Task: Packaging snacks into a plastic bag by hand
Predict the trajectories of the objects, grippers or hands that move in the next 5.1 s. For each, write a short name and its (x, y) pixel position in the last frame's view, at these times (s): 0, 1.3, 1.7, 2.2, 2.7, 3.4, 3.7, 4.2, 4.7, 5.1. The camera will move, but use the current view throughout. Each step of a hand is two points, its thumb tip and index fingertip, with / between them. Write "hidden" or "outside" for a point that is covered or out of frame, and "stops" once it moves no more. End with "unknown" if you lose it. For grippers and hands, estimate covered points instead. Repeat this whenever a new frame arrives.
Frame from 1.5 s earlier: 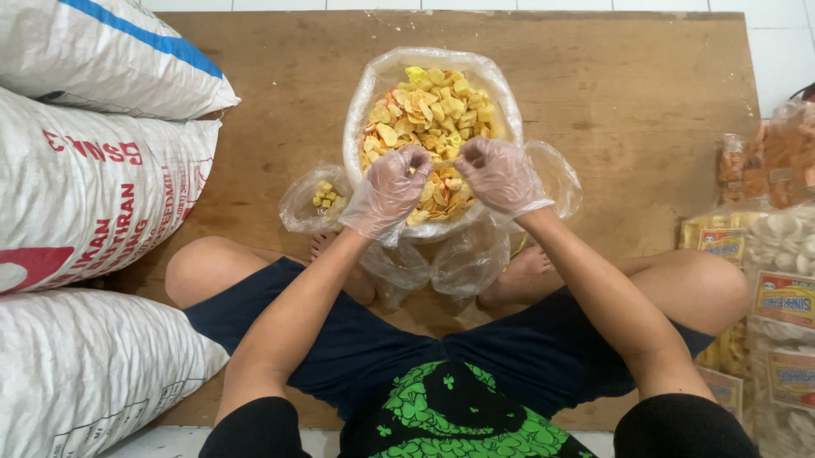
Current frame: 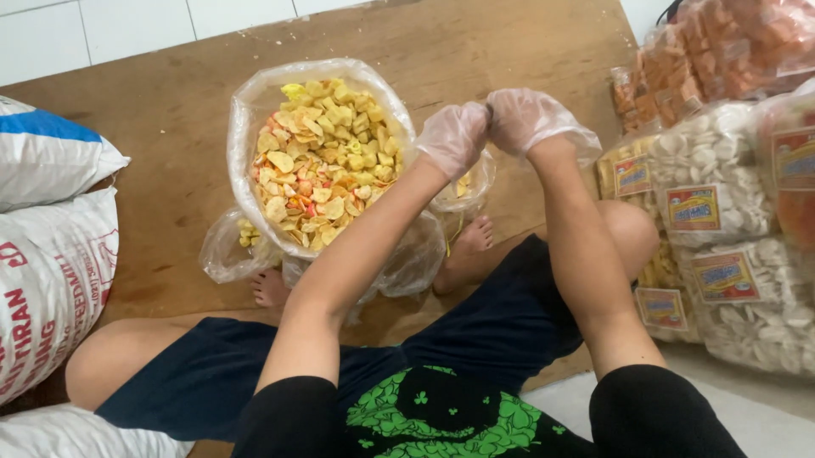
bunch of yellow chips: hidden hidden hidden hidden (330, 193) (330, 183) (340, 194) (344, 197) (359, 200) (392, 179)
left hand: (486, 130)/(479, 124) (333, 220)/(333, 213) (318, 205)/(318, 207) (298, 205)/(303, 207) (323, 210)/(332, 205) (307, 197)/(310, 194) (331, 201)/(322, 205) (331, 207)/(334, 206) (356, 211)/(355, 208) (387, 188)/(385, 185)
right hand: (498, 122)/(491, 116) (369, 214)/(363, 203) (355, 211)/(350, 202) (363, 213)/(359, 205) (344, 210)/(338, 193) (354, 190)/(355, 186) (349, 204)/(357, 200) (350, 207)/(356, 200) (359, 202)/(364, 193) (400, 179)/(401, 172)

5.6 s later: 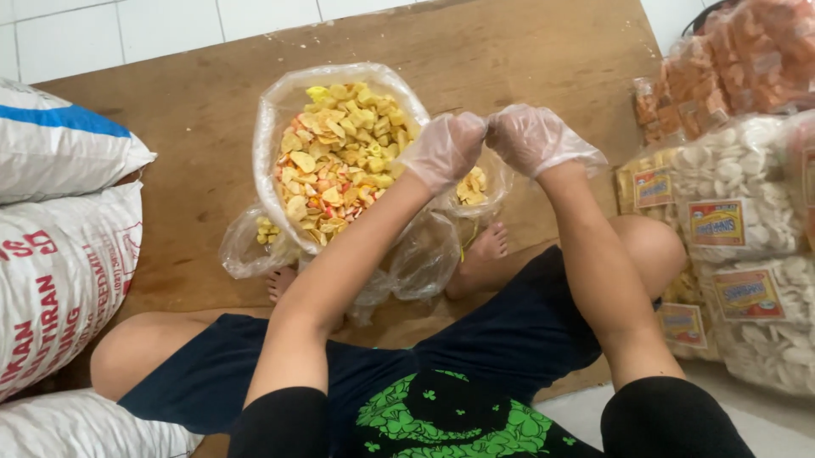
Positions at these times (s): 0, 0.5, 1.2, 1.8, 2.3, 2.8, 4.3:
bunch of yellow chips: hidden hidden hidden hidden (358, 196) (344, 186) (360, 195)
left hand: (476, 137)/(475, 140) (481, 129)/(483, 130) (349, 185)/(339, 184) (325, 208)/(329, 213) (333, 213)/(338, 215) (334, 198)/(342, 185) (353, 205)/(356, 203)
right hand: (489, 143)/(490, 138) (503, 131)/(505, 126) (416, 177)/(421, 171) (370, 213)/(354, 187) (381, 213)/(361, 193) (356, 200)/(349, 187) (365, 205)/(360, 198)

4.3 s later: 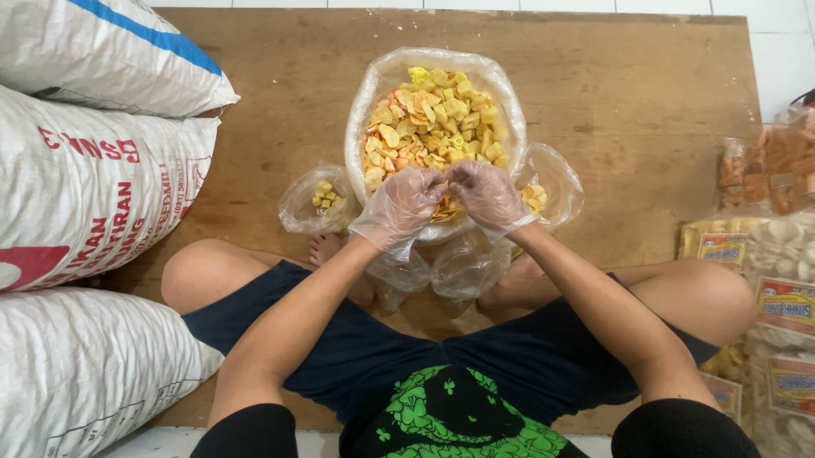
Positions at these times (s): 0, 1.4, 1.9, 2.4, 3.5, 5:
bunch of yellow chips: (446, 182) (550, 163) hidden hidden hidden hidden
left hand: (439, 189)/(441, 188) (545, 169)/(539, 169) (570, 160)/(575, 163) (570, 144)/(567, 146) (412, 208)/(410, 205) (400, 175)/(410, 148)
right hand: (445, 192)/(442, 184) (549, 175)/(560, 177) (580, 156)/(582, 158) (583, 157)/(583, 155) (452, 195)/(454, 184) (441, 177)/(437, 173)

